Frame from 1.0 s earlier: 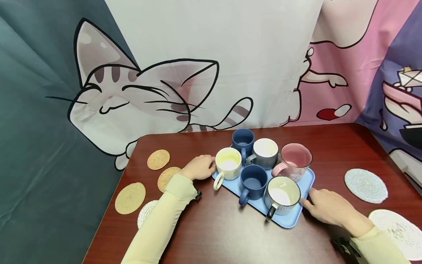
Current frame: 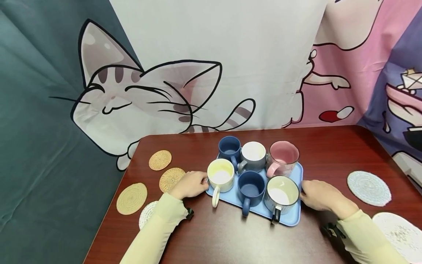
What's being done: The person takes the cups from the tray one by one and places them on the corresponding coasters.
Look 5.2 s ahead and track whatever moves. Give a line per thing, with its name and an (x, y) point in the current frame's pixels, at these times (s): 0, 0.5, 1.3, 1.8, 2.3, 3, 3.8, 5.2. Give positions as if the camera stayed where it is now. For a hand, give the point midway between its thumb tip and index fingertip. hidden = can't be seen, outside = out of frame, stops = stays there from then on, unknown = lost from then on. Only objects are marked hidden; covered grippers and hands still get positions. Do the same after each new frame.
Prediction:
light blue tray with six mugs: (256, 188) (249, 189) (251, 193) stops
pale blue woven coaster: (369, 188) (369, 188) (369, 188) (369, 188) (369, 188) (369, 188) (361, 184) (294, 152)
left hand: (204, 186) (197, 200) (200, 215) (200, 218) (200, 215) (204, 197) stops
right hand: (303, 195) (296, 188) (300, 191) (301, 192) (302, 193) (319, 190) (360, 190) (290, 159)

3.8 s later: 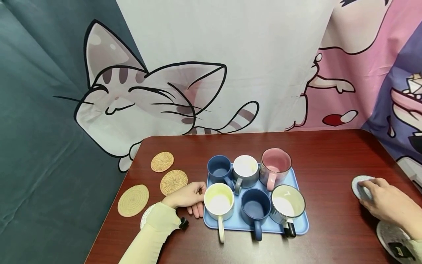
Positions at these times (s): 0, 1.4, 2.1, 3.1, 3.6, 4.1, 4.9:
pale blue woven coaster: (367, 188) (298, 155) (283, 148) (289, 151) stops
large white speckled coaster: (395, 243) (395, 243) (395, 243) (395, 243) (395, 243) (396, 238) (397, 231)
right hand: (365, 195) (294, 163) (283, 157) (304, 169) (351, 200) unknown

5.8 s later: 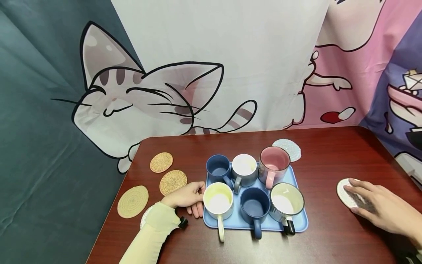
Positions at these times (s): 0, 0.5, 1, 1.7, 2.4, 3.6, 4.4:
large white speckled coaster: (357, 196) (338, 177) (327, 164) (319, 153) stops
right hand: (350, 202) (332, 182) (320, 168) (313, 156) (312, 154) (309, 183) (303, 196)

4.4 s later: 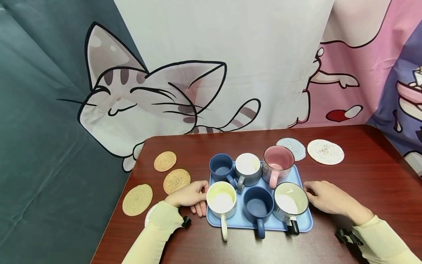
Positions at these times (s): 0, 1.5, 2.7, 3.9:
larger tan wicker coaster: (177, 182) (178, 181) (195, 163) (217, 150)
left hand: (211, 198) (179, 186) (196, 168) (217, 156)

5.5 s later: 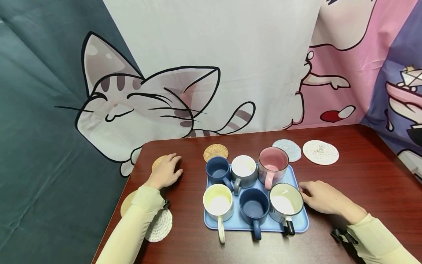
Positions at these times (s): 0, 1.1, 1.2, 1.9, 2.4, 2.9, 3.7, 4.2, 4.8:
larger tan wicker coaster: (216, 153) (216, 153) (216, 153) (216, 153) (216, 153) (216, 153) (227, 153) (233, 153) (233, 153)
small tan wicker coaster: (160, 164) (164, 164) (166, 164) (177, 161) (187, 159) (193, 158) (204, 156) (209, 155) (209, 155)
left hand: (180, 163) (167, 165) (167, 165) (180, 163) (190, 160) (197, 158) (207, 158) (213, 158) (213, 158)

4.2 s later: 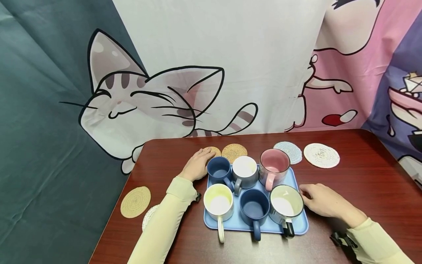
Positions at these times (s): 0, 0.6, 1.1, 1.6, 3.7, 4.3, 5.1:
small white crocheted coaster: (150, 218) (150, 218) (150, 218) hidden (159, 218) (168, 202) (178, 175)
left hand: (214, 158) (214, 158) (211, 157) (205, 164) (164, 223) (172, 206) (182, 178)

